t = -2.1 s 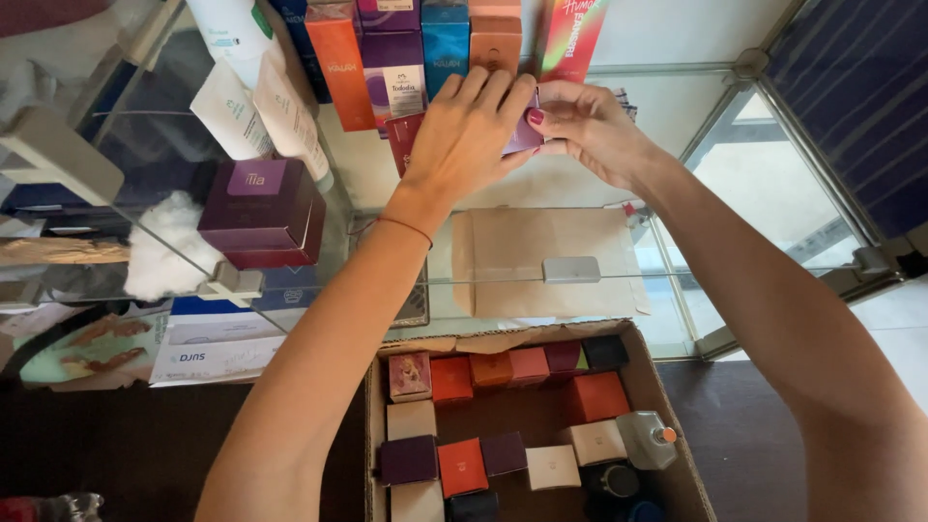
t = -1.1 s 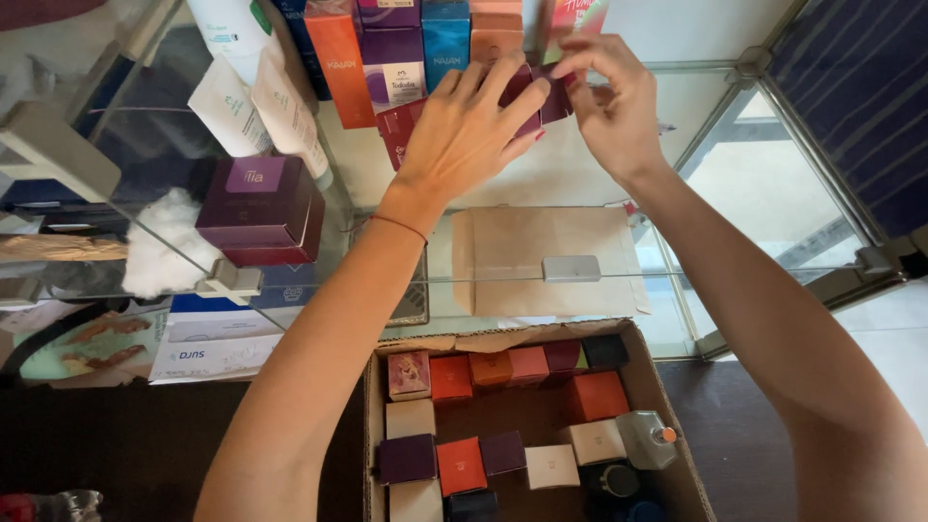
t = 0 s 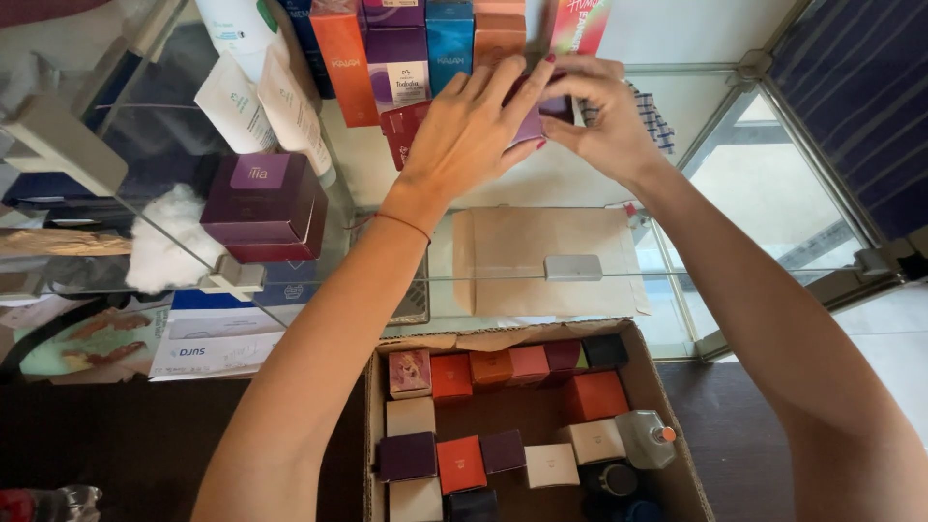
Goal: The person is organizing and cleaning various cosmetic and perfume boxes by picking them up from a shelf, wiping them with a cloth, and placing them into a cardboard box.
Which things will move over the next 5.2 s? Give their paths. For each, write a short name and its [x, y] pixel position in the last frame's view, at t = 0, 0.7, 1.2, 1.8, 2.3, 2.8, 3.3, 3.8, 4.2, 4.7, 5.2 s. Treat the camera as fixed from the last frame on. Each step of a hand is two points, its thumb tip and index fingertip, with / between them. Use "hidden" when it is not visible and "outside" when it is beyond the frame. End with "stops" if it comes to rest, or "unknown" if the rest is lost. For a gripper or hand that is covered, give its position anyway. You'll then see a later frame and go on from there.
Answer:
maroon and white cosmetic carton: [467, 122] [461, 123] [424, 136] stops
purple tube with red cap: [554, 106] [569, 71] [590, 87] [538, 71] [508, 45] [520, 83] [502, 36] [520, 95] [521, 91] [522, 84] [510, 107]
checkered cloth: [647, 122] [647, 122] [647, 122] [594, 99] [500, 99] [538, 41] [496, 94] [531, 51] [495, 73] [549, 56] [512, 57]
left hand: [539, 137]/[544, 61] [542, 122]/[549, 43] [540, 115]/[544, 66] [515, 86]/[519, 61] [470, 76]/[518, 83] [469, 64]/[519, 47] [450, 54]/[490, 37] [503, 79]/[524, 67] [495, 77]/[517, 74] [499, 67]/[534, 113] [499, 76]/[520, 63]
right hand: [534, 121]/[532, 106] [598, 49]/[603, 69] [647, 24]/[634, 47] [591, 122]/[599, 121] [495, 165]/[492, 146] [512, 134]/[535, 29] [490, 171]/[473, 126] [515, 143]/[524, 60] [499, 181]/[486, 101] [525, 132]/[549, 40] [508, 156]/[509, 68]

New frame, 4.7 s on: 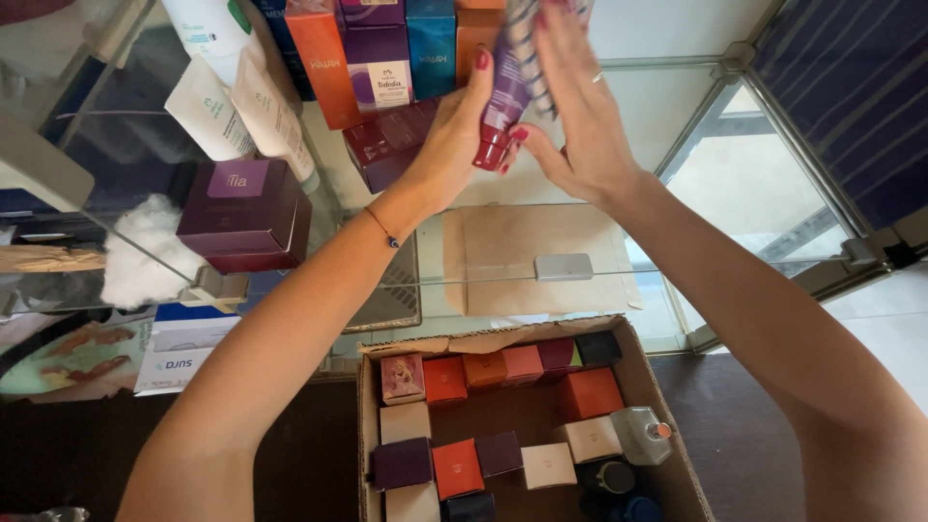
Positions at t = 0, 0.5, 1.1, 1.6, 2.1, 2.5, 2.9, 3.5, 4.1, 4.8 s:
maroon and white cosmetic carton: [413, 138] [413, 138] [413, 138] [413, 138] [413, 138] [413, 138] [413, 138] [421, 133] [432, 123] [445, 125]
purple tube with red cap: [510, 80] [498, 103] [533, 65] [562, 109] [574, 137] [501, 59] [541, 80] [593, 35] [584, 33] [530, 73]
checkered cloth: [539, 51] [500, 52] [522, 140] [525, 170] [560, 161] [510, 130] [559, 158] stops
left hand: [487, 63]/[523, 109] [486, 72]/[507, 58] [541, 119]/[525, 86] [547, 151]/[550, 93] [557, 152]/[564, 102] [508, 85]/[484, 37] [536, 122]/[517, 57] [484, 139]/[479, 83] [509, 120]/[489, 27] [530, 131]/[514, 34]
right hand: [515, 128]/[537, 34] [499, 154]/[497, 63] [561, 75]/[544, 112] [544, 112]/[534, 135] [552, 84]/[559, 118] [520, 135]/[513, 155] [533, 90]/[561, 47] [607, 38]/[641, 22] [611, 35]/[625, 24] [550, 66]/[539, 68]

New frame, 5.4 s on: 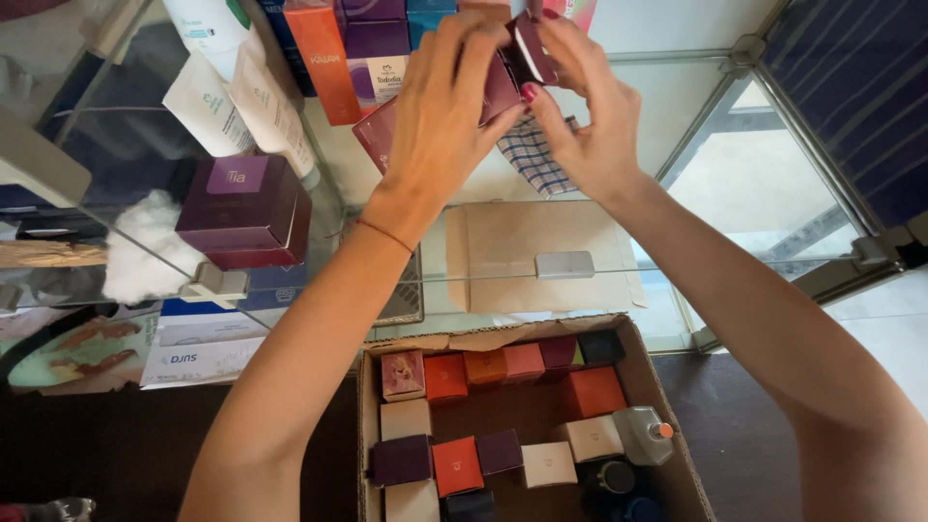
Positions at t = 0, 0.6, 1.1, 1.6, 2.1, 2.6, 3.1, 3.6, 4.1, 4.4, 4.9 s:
maroon and white cosmetic carton: [439, 113] [437, 108] [465, 48] [499, 73] [488, 89] [469, 72] [499, 64] [502, 78] [497, 75] [527, 76] [520, 54]
checkered cloth: [542, 154] [542, 154] [555, 162] outside [518, 60] [494, 141] [506, 125] [550, 66] [527, 88] [618, 23] [546, 118]
left hand: [521, 102]/[505, 41] [533, 88]/[495, 18] [506, 73]/outside [505, 100]/[493, 48] [476, 70]/[490, 54] [451, 47]/[474, 23] [466, 46]/[517, 69] [493, 63]/[533, 70] [483, 67]/[516, 46] [538, 107]/[532, 62] [536, 119]/[495, 5]
right hand: [530, 87]/[550, 21] [546, 96]/[547, 30] [527, 143]/[554, 147] outside [585, 95]/[519, 13] [518, 165]/[458, 167] [481, 194]/[474, 140] [563, 129]/[570, 31] [536, 164]/[507, 76] [603, 54]/outside [544, 87]/[505, 75]

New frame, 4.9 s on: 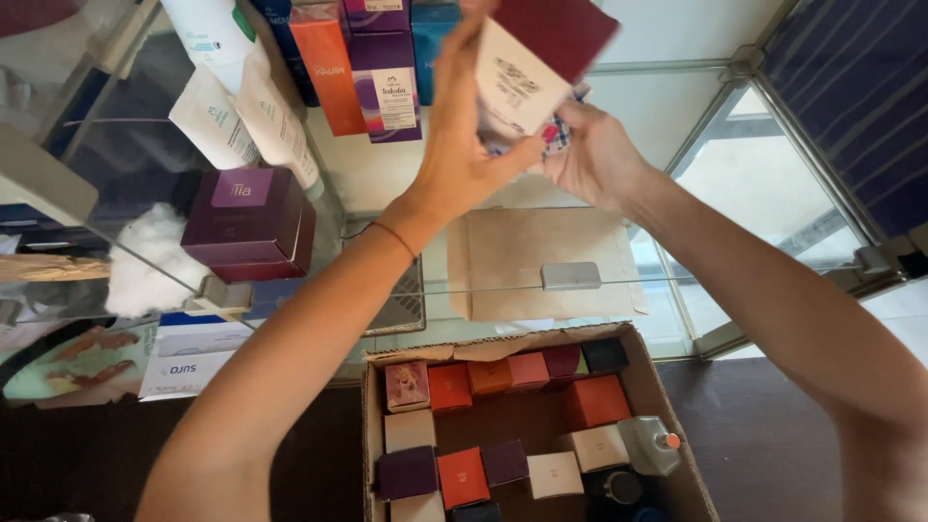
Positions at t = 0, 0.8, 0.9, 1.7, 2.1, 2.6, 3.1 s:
maroon and white cosmetic carton: [531, 73] [505, 67] [529, 78] [623, 41] [613, 38] [615, 38] [605, 59]
checkered cloth: [551, 130] [514, 192] stops
left hand: [542, 132]/[502, 22] [537, 122]/[460, 11] [556, 138]/[493, 33] [522, 154]/[515, 136] [521, 151]/[514, 142] [517, 135]/[510, 127] [490, 128]/[490, 116]
right hand: [549, 99]/[509, 87] [499, 170]/[516, 59] [499, 144]/[516, 92] [623, 76]/[621, 56] [606, 73]/[618, 60] [616, 44]/[623, 48] [594, 119]/[629, 85]

